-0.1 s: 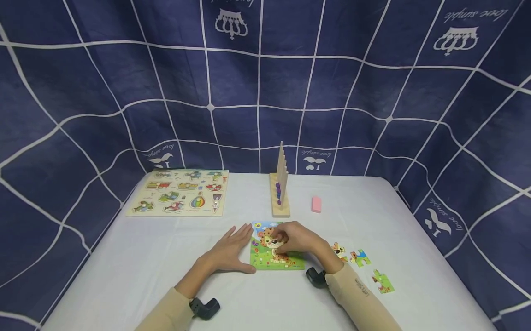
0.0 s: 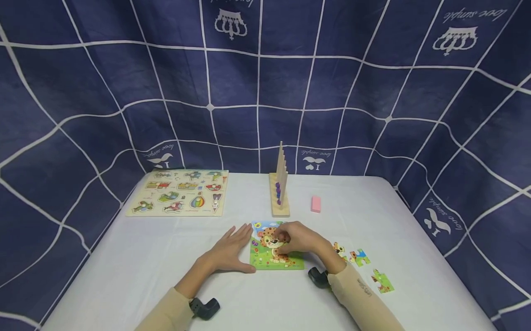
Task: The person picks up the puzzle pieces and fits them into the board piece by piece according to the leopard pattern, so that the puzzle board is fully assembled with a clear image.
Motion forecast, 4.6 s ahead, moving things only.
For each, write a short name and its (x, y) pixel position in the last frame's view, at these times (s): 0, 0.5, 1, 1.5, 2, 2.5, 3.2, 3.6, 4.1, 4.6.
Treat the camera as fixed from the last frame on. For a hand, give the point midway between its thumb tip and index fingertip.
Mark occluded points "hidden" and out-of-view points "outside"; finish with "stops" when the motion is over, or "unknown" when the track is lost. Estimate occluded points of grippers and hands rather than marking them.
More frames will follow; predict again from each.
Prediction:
right hand: (274, 250) (289, 251) (309, 255) (325, 255) (337, 259) (339, 259) (340, 259) (340, 259) (340, 259) (336, 256)

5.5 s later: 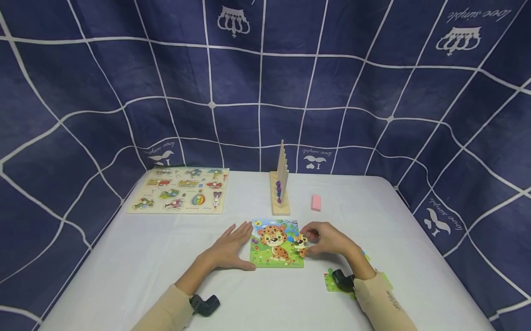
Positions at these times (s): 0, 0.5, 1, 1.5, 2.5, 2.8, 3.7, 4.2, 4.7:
jigsaw piece with leopard face: (301, 245) (281, 244) (277, 241) stops
right hand: (303, 248) (284, 246) (277, 243) (275, 243) (274, 245) (273, 245) (293, 249) (307, 253) (331, 257)

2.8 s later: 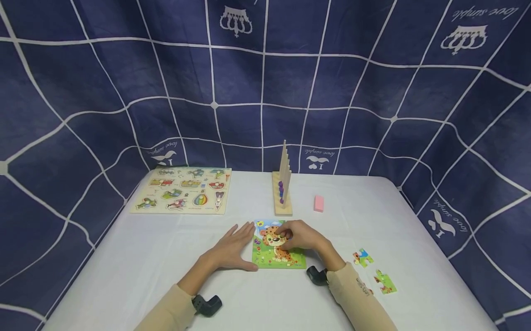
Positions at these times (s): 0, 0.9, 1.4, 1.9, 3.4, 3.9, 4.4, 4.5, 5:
right hand: (275, 245) (295, 250) (309, 254) (333, 258) (363, 263) (368, 266) (366, 266) (366, 266) (361, 263)

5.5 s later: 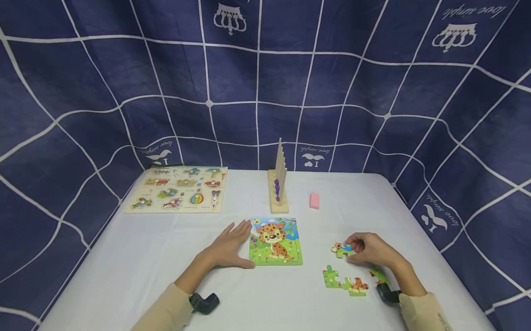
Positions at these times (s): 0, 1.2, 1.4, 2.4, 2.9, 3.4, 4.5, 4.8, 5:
blue and green jigsaw piece: (344, 249) (301, 237) (298, 236) (291, 237) stops
right hand: (346, 257) (303, 244) (300, 243) (289, 244) (288, 243) (289, 243) (292, 244) stops

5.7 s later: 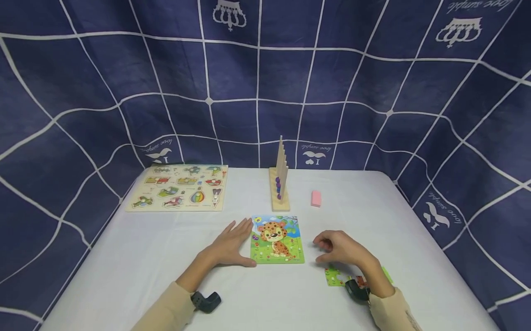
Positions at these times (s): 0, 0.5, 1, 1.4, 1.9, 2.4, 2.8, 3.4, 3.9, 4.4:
green grass corner jigsaw piece: (334, 277) (334, 277) (334, 275) (334, 276) (333, 276) (326, 267) (315, 259) (288, 250) (270, 249) (261, 252)
right hand: (314, 257) (321, 272) (332, 283) (332, 284) (331, 284) (323, 273) (313, 264) (286, 253) (269, 251) (260, 253)

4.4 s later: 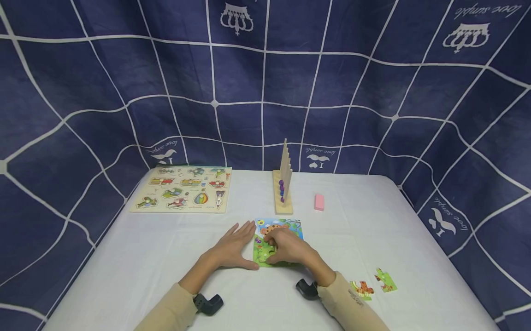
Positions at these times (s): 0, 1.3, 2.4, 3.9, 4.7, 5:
right hand: (263, 256) (263, 256) (261, 256) (322, 263) (349, 279) (358, 289)

